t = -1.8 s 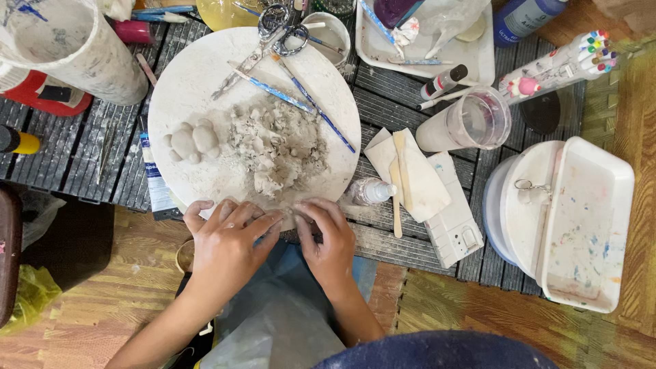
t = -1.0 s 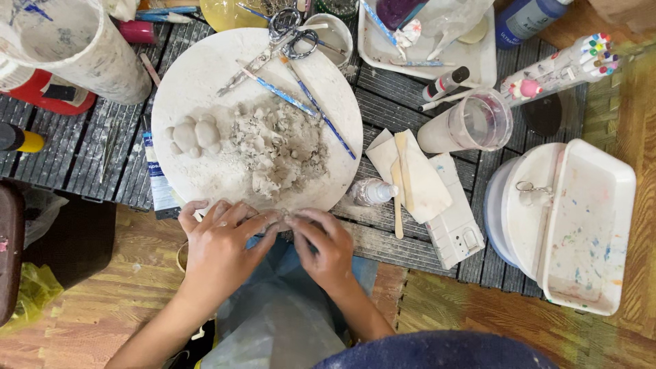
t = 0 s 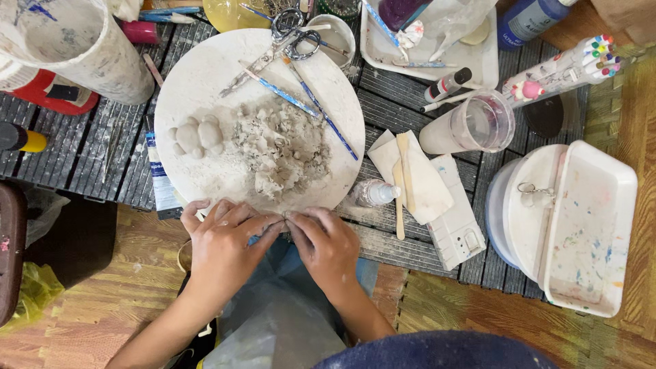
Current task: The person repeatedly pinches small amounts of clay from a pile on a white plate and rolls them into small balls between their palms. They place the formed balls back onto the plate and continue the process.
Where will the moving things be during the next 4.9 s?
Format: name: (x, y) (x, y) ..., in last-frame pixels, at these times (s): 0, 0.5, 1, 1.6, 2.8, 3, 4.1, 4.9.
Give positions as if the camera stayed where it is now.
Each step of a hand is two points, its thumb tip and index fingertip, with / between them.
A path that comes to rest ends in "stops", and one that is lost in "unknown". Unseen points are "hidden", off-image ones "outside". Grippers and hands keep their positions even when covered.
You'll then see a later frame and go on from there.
small gray clay piece: (285, 217) (284, 216) (280, 217) (284, 217) (292, 220) (291, 219) (296, 231) (297, 228)
left hand: (276, 228)/(273, 221) (270, 227)/(266, 214) (266, 235)/(259, 218) (265, 235)/(265, 224) (283, 231)/(275, 207) (286, 231)/(279, 209) (290, 242)/(289, 226) (289, 239)/(290, 223)
right hand: (289, 223)/(292, 213) (297, 222)/(297, 211) (293, 230)/(286, 217) (302, 233)/(304, 225) (305, 227)/(303, 215) (303, 224)/(303, 214) (304, 234)/(306, 225) (304, 235)/(306, 225)

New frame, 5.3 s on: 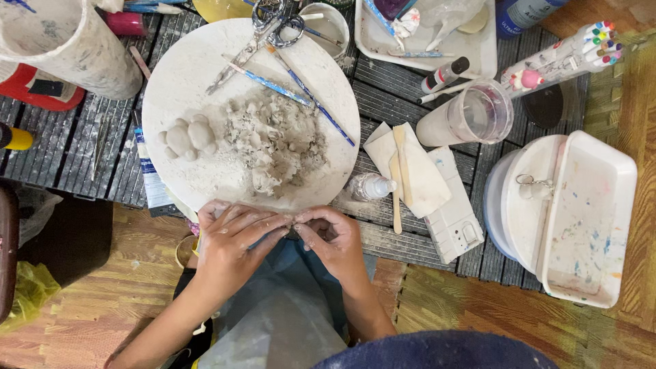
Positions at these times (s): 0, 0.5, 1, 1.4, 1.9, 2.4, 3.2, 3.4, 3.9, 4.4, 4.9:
left hand: (281, 234)/(283, 216) (283, 237)/(289, 219) (284, 240)/(287, 219) (292, 245)/(292, 222) (288, 236)/(286, 228) (292, 242)/(294, 218) (291, 239)/(296, 217) (292, 237)/(291, 217) (293, 237)/(287, 223) (291, 242)/(291, 227) (293, 243)/(290, 228)

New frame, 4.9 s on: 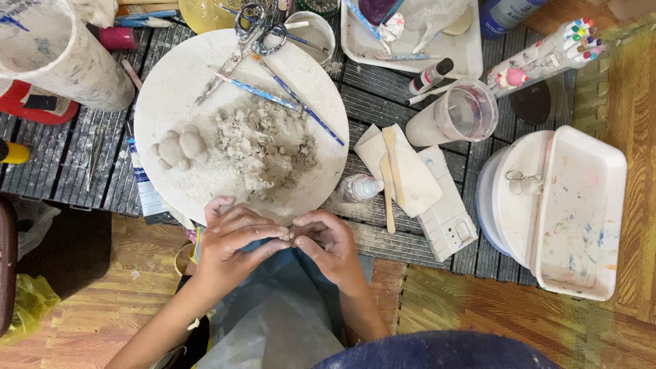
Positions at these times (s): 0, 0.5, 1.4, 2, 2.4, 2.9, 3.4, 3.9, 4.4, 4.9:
small gray clay piece: (291, 236) (289, 237) (289, 233) (291, 235) (291, 236) (294, 240) (295, 235) (288, 232) (263, 230) (267, 232)
left hand: (286, 247)/(283, 231) (285, 249)/(283, 237) (290, 247)/(285, 229) (285, 244)/(284, 235) (288, 248)/(285, 233) (288, 251)/(286, 236) (287, 249)/(288, 233) (284, 246)/(281, 228) (258, 244)/(259, 226) (259, 243)/(251, 223)
right hand: (299, 241)/(300, 226) (295, 240)/(300, 233) (298, 239)/(301, 230) (297, 239)/(301, 230) (297, 240)/(303, 229) (296, 241)/(301, 233) (302, 239)/(302, 229) (295, 238)/(299, 229) (297, 207)/(300, 199) (276, 234)/(277, 224)

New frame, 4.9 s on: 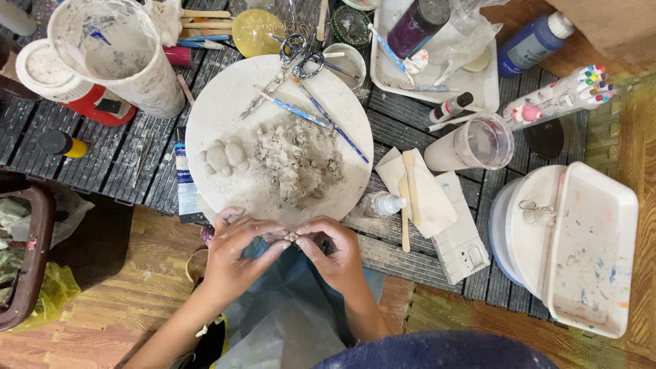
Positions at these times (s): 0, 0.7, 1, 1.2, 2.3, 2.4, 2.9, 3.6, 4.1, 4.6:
small gray clay piece: (292, 237) (296, 236) (275, 230) (254, 221) (257, 202) (256, 203) (265, 207) (281, 217) (284, 221) (282, 225)
left hand: (285, 247)/(279, 227) (292, 253)/(280, 221) (273, 242)/(267, 224) (251, 230)/(250, 220) (250, 212)/(250, 194) (254, 212)/(254, 194) (260, 216)/(258, 201) (278, 226)/(276, 206) (280, 231)/(279, 213) (281, 235)/(278, 218)
right hand: (300, 240)/(302, 231) (303, 238)/(305, 230) (304, 229)/(307, 217) (309, 198)/(311, 186) (291, 165)/(289, 159) (296, 152)/(296, 154) (296, 162)/(304, 161) (311, 167)/(309, 157) (297, 160)/(301, 157) (291, 153)/(299, 148)

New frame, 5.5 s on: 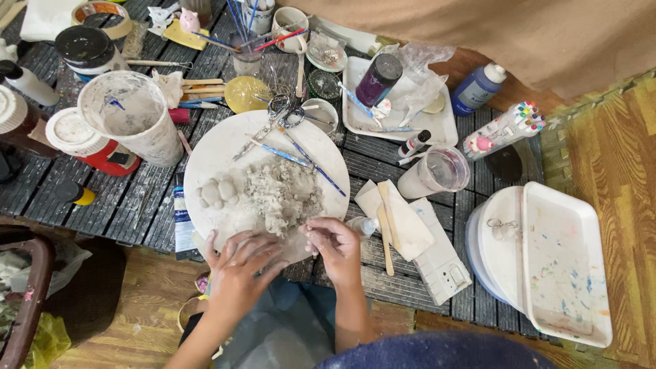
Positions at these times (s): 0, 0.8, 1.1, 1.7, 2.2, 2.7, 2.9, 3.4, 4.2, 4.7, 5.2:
small gray clay piece: (284, 254) (291, 251) (273, 250) (265, 256) (272, 256) (283, 265) (297, 259) (228, 249) (229, 248) hidden hidden
left hand: (284, 265)/(280, 249) (289, 263)/(286, 246) (271, 256)/(267, 252) (267, 257)/(261, 253) (270, 260)/(262, 256) (286, 271)/(280, 264) (290, 275)/(287, 255) (233, 251)/(232, 236) (232, 249)/(228, 234) (213, 239)/(264, 225) (253, 238)/(301, 224)
right hand: (312, 233)/(311, 223) (301, 251)/(302, 248) (295, 229)/(300, 223) (297, 225)/(296, 215) (299, 224)/(293, 205) (285, 272)/(289, 255) (301, 262)/(302, 254) (308, 266)/(314, 259) (316, 264)/(322, 259) (259, 283)/(251, 264) (274, 301)/(270, 232)

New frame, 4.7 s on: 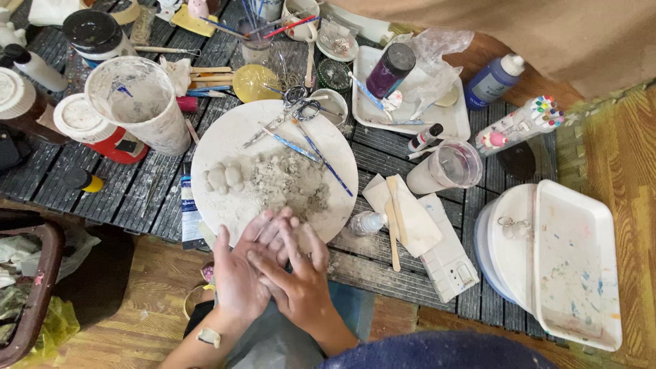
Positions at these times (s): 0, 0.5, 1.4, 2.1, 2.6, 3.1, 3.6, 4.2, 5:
small gray clay piece: hidden hidden (287, 250) (296, 262) (305, 264) stops
left hand: (219, 228)/(271, 216) (260, 229)/(308, 216) (232, 217)/(296, 200) (243, 254)/(268, 229) (296, 273)/(296, 256) (294, 271)/(297, 265) (294, 271)/(292, 262) (294, 272)/(294, 265) (295, 272)/(294, 267)
right hand: (264, 274)/(257, 255) (280, 293)/(278, 224) (292, 272)/(297, 255) (298, 265)/(302, 261) (306, 268)/(308, 259) (301, 268)/(308, 260) (299, 270)/(302, 261) (299, 270)/(307, 264) (301, 267)/(310, 263)

